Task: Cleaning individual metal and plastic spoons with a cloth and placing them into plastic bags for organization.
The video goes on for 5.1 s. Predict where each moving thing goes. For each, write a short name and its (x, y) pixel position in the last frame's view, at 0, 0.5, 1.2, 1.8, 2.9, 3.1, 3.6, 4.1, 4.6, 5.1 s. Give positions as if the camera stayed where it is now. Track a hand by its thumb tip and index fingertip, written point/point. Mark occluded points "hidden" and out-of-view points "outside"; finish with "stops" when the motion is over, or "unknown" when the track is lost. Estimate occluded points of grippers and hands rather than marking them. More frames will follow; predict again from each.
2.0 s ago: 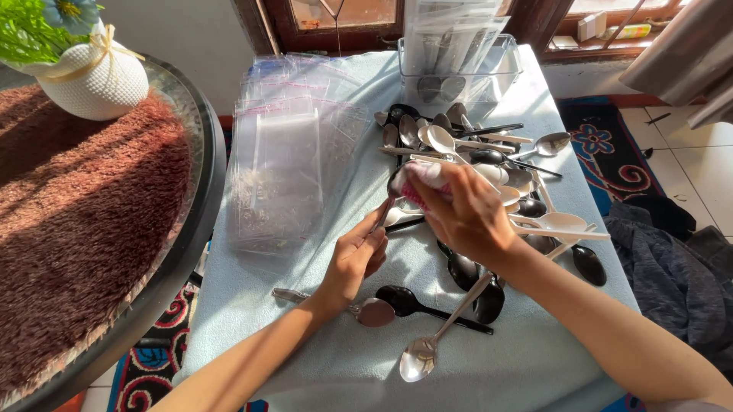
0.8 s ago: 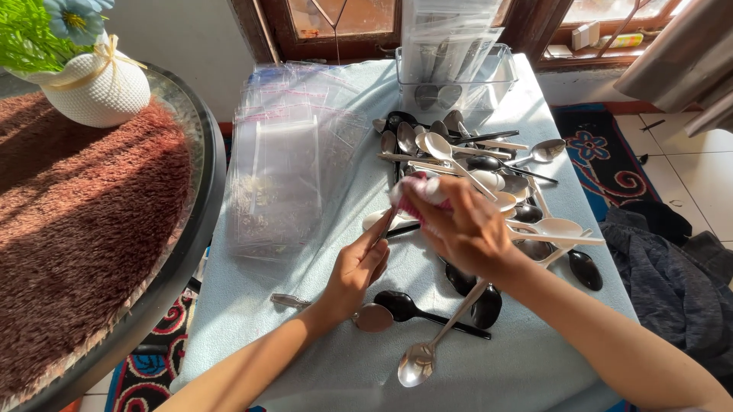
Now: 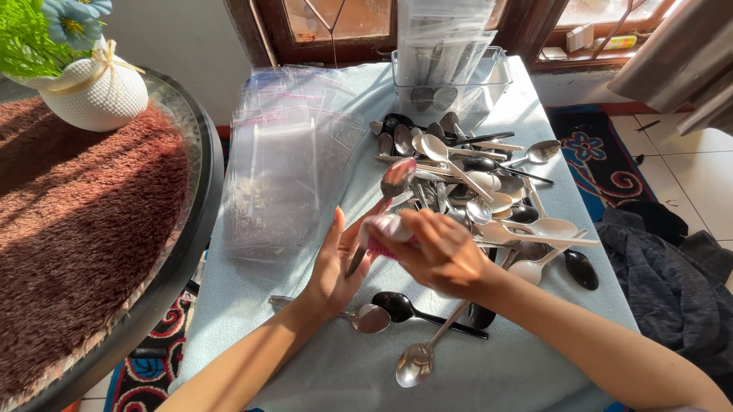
small metal spoon: (379, 209) (380, 209) (370, 213) (374, 210) (343, 195) (341, 193) (386, 216) (390, 229) stops
red and white checked cloth: (386, 235) (383, 236) (369, 272) (387, 230) (421, 304) (402, 247) (418, 193) (426, 196) (424, 194) (421, 191)
metal spoon with patterned handle: (338, 312) (338, 312) (338, 312) (338, 312) (331, 286) (330, 281) (313, 274) stops
black plastic spoon: (425, 316) (425, 316) (425, 316) (425, 316) (395, 277) (434, 276) (421, 266) stops
left hand: (344, 202)/(392, 201) (335, 209)/(392, 205) (325, 208)/(380, 198) (328, 205)/(389, 204) (343, 209)/(353, 177) (340, 207)/(348, 174) (373, 233)/(385, 196) (387, 252)/(393, 203) (387, 245)/(394, 205) (389, 248)/(398, 207)
right hand: (385, 243)/(375, 231) (387, 249)/(369, 237) (378, 282)/(356, 269) (389, 247)/(370, 233) (429, 300)/(404, 306) (410, 254)/(389, 246) (420, 212)/(403, 190) (426, 211)/(415, 188) (425, 215)/(414, 189) (424, 202)/(410, 178)

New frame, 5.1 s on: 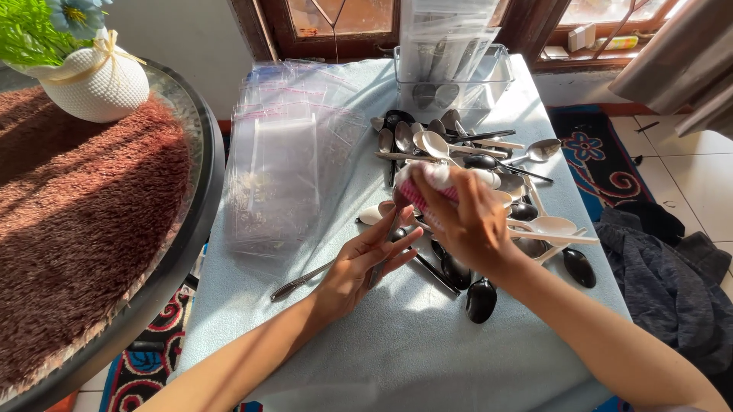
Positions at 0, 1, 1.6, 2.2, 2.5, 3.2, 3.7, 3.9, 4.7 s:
small metal spoon: (391, 227) (393, 224) (376, 208) (394, 231) (386, 225) stops
red and white checked cloth: (424, 189) (408, 218) (422, 251) (445, 188) (420, 208) (435, 182) (431, 187) (412, 203) (436, 195)
left hand: (391, 246)/(400, 205) (356, 221)/(401, 211) (370, 223)/(380, 198) (386, 241)/(395, 233) (378, 237)/(387, 230) (376, 239)/(388, 231) (382, 244)/(393, 237) (381, 241)/(392, 235) (376, 242)/(392, 228)
right hand: (426, 201)/(413, 176) (405, 231)/(396, 215) (422, 265)/(411, 247) (451, 207)/(437, 176) (432, 227)/(414, 203) (437, 209)/(422, 174) (431, 209)/(413, 182) (416, 219)/(401, 203) (441, 208)/(422, 183)

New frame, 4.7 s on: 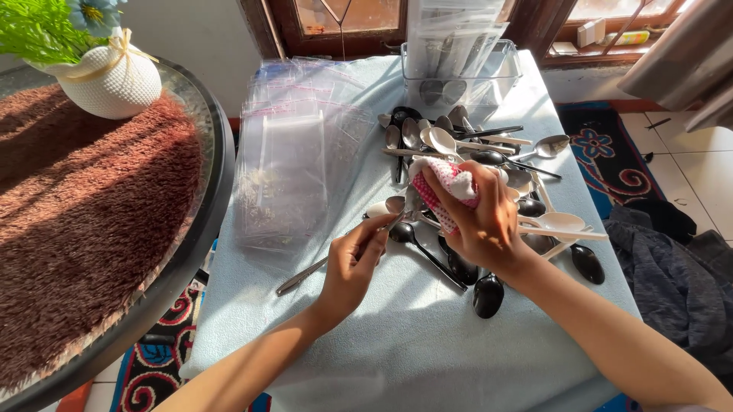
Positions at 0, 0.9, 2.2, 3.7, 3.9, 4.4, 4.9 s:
small metal spoon: (395, 220) (393, 227) (393, 213) (352, 190) (366, 189) (396, 215) (390, 214)
red and white checked cloth: (442, 188) (423, 198) (408, 222) (418, 253) (436, 220) (427, 194) (416, 202)
left hand: (382, 235)/(398, 221) (376, 225)/(401, 224) (360, 209)/(396, 200) (359, 208)/(375, 209) (363, 212)/(388, 205) (389, 230)/(405, 222) (383, 232)/(397, 216)
right hand: (446, 201)/(429, 176) (421, 210)/(414, 193) (411, 234)/(392, 223) (425, 261)/(408, 254) (431, 233)/(417, 218) (425, 210)/(411, 185) (416, 216)/(414, 201)

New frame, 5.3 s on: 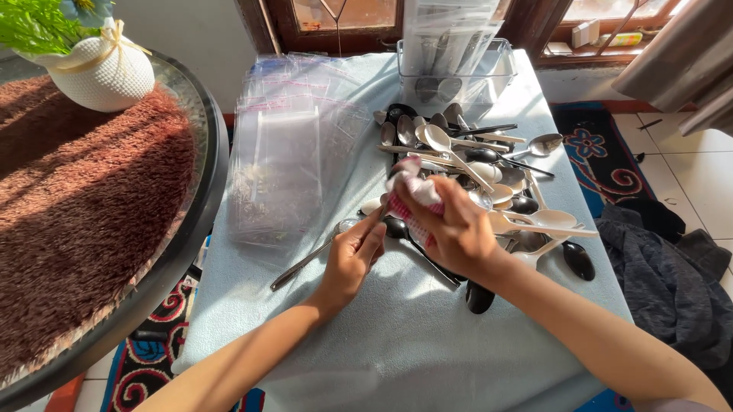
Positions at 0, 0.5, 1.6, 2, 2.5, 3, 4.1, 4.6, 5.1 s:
small metal spoon: (386, 208) (380, 191) (422, 205) (444, 214) (436, 219) (450, 175) hidden (409, 192) (416, 185)
red and white checked cloth: (415, 203) (390, 237) (407, 288) stops
clear plastic zip bag: hidden hidden hidden (291, 172) (292, 173) (372, 203) (341, 202) (378, 186) (396, 194)
left hand: (380, 227)/(395, 216) (342, 203)/(389, 186) (396, 235)/(413, 227) (316, 123)/(295, 107) (334, 135)/(285, 93) (414, 242)/(429, 164) (397, 228)/(423, 194) (377, 213)/(352, 139) (345, 187)/(328, 177)
right hand: (404, 217)/(399, 196) (395, 245)/(376, 236) (406, 240)/(382, 227) (429, 212)/(396, 217) (421, 217)/(391, 227) (424, 210)/(418, 191) (419, 226)/(408, 212) (427, 206)/(415, 193) (430, 198)/(441, 200)

